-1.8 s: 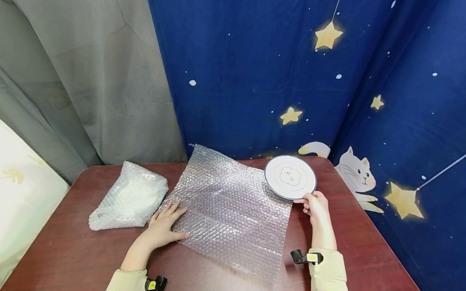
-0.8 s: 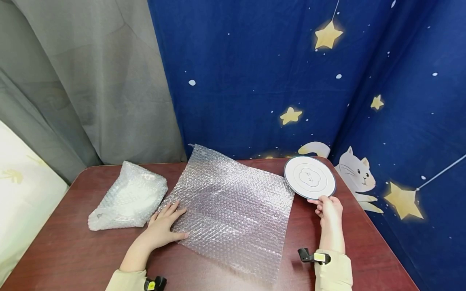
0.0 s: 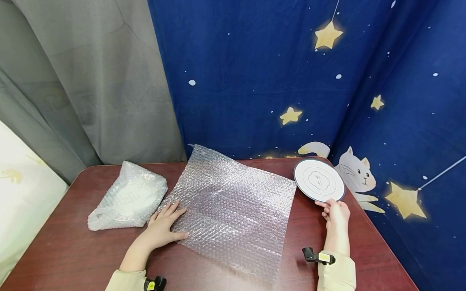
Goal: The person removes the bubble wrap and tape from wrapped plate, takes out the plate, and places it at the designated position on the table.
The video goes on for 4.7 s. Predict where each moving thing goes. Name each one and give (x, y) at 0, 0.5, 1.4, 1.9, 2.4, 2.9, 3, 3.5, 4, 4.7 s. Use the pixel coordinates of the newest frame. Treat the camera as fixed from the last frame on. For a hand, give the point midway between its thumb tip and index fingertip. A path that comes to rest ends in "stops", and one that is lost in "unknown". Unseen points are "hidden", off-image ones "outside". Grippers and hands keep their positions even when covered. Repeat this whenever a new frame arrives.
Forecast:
right hand: (326, 202) (328, 204) (327, 205) (326, 205) (325, 204) (325, 204) (325, 204) (325, 205) (322, 209) (317, 204)

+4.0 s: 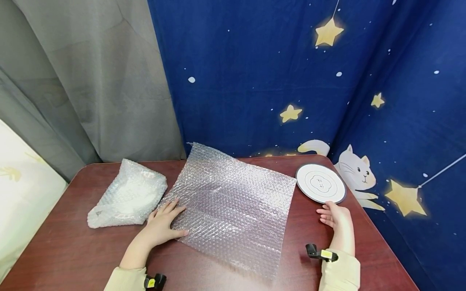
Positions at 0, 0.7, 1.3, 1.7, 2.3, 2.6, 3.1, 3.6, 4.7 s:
left hand: (183, 219) (182, 218) (180, 211) (175, 204) (159, 197) (146, 196) (122, 194) (105, 199) (80, 192)
right hand: (320, 206) (315, 201) (305, 189) (294, 184) (264, 186) (253, 187) (232, 190) (205, 192) (177, 187)

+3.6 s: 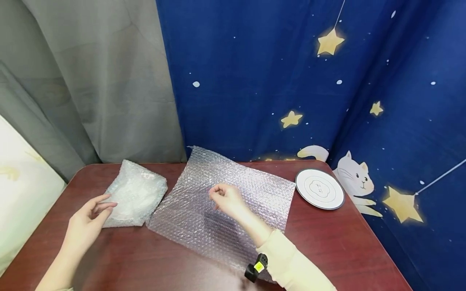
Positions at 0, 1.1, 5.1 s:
left hand: (105, 201) (78, 193) unknown
right hand: (206, 195) (177, 190) (155, 200)

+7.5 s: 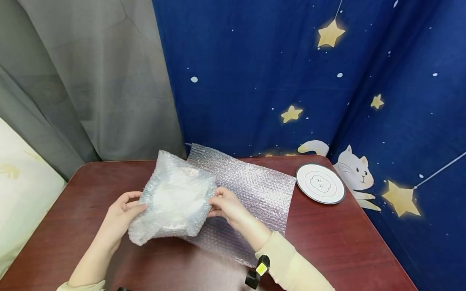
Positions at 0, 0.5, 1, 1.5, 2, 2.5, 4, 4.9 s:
white plate with green lettered rim: (177, 196) (193, 194) (211, 193) (225, 197) (230, 199) stops
whitish bubble wrap sheet: (173, 199) (189, 198) (207, 195) (223, 199) (227, 201) stops
left hand: (141, 201) (156, 200) (176, 197) (193, 201) (199, 204) stops
right hand: (206, 202) (222, 198) (239, 197) (252, 200) (254, 202) (253, 203) (252, 201) (250, 199)

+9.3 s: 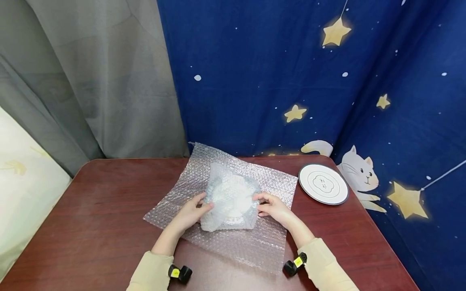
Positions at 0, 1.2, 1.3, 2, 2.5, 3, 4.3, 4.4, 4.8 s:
whitish bubble wrap sheet: (230, 200) (230, 200) (230, 199) (228, 200) (226, 200) (221, 200) (216, 200) (216, 201) (215, 206)
left hand: (205, 199) (205, 206) (204, 206) (195, 205) (187, 205) (179, 203) (178, 217) (179, 218) (181, 220)

